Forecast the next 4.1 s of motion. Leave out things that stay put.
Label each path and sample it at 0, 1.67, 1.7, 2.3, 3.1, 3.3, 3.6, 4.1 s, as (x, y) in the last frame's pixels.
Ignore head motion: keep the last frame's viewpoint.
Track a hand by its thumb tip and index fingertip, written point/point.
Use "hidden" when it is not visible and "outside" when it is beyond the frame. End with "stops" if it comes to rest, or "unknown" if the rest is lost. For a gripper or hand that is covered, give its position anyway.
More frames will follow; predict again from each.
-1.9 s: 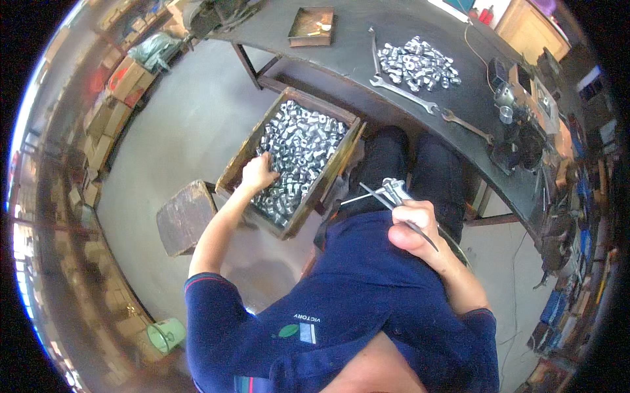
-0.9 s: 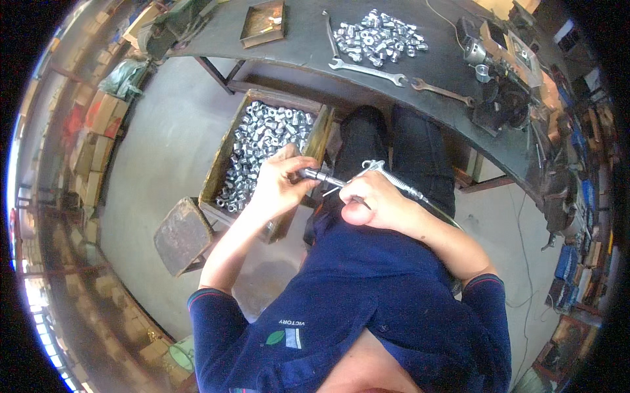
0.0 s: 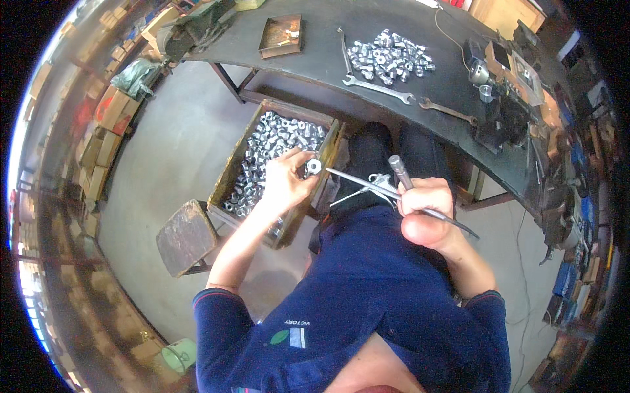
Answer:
thin metal file and cylindrical gauge bunch: (406, 195) (406, 196) (403, 197) (378, 201) (359, 205) (356, 206) (346, 211) (353, 206)
left hand: (314, 175)/(311, 157) (262, 147)/(266, 133) (255, 157)/(259, 144) (231, 209)/(231, 203) (305, 172)/(321, 188) (302, 172)/(320, 190) (322, 183)/(324, 193) (339, 198)/(339, 187)
right hand: (400, 224)/(415, 218) (396, 216)/(412, 214) (396, 216)/(411, 214) (373, 225)/(388, 218) (355, 228)/(365, 220) (354, 229)/(364, 221) (349, 235)/(358, 229) (355, 228)/(362, 222)

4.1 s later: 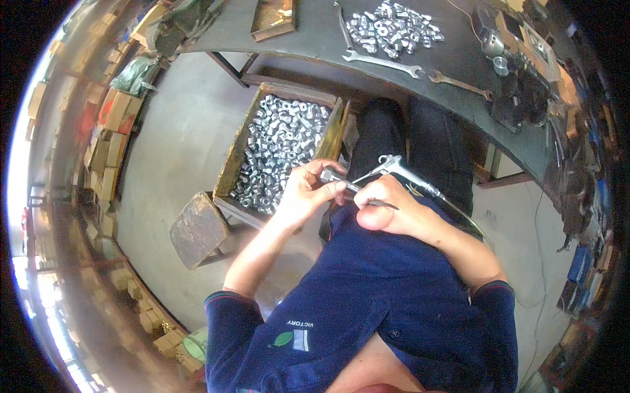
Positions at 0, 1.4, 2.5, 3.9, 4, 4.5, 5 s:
thin metal file and cylindrical gauge bunch: (360, 193) (420, 175) (390, 190) (387, 189) (384, 189) (372, 192) (369, 192)
silver metal fitting: (327, 176) (364, 31) hidden hidden hidden hidden hidden
left hand: (344, 185)/(344, 173) (376, 45)/(368, 30) (252, 205)/(249, 197) (339, 172)/(344, 165) (337, 171)/(343, 162) (345, 183)/(342, 167) (344, 184)/(343, 166)
right hand: (363, 217)/(371, 210) (410, 195)/(428, 195) (387, 213)/(400, 207) (380, 213)/(394, 205) (380, 214)/(393, 206) (374, 219)/(383, 211) (371, 217)/(378, 209)

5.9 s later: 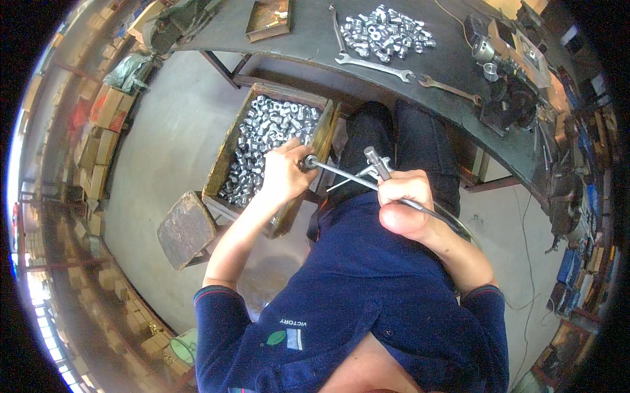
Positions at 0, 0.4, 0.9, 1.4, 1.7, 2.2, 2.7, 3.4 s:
thin metal file and cylindrical gauge bunch: (387, 187) (366, 179) (405, 170) (388, 180) (378, 182) (374, 186) (344, 194) (352, 193)
silver metal fitting: (309, 162) (329, 159) (371, 18) hidden hidden hidden hidden hidden
silver metal fitting: hidden hidden hidden hidden hidden (238, 172) (302, 178) (314, 170)
left hand: (312, 168)/(311, 153) (343, 171)/(345, 154) (376, 29)/(364, 13) (239, 176)/(238, 162) (249, 193)/(240, 189) (247, 173)/(245, 169) (313, 192)/(309, 174) (325, 179)/(323, 168)
right hand: (378, 214)/(395, 209) (358, 197)/(373, 194) (391, 187)/(411, 188) (378, 201)/(396, 196) (370, 203)/(386, 199) (365, 213)/(380, 204) (349, 218)/(360, 210) (354, 216)/(363, 210)

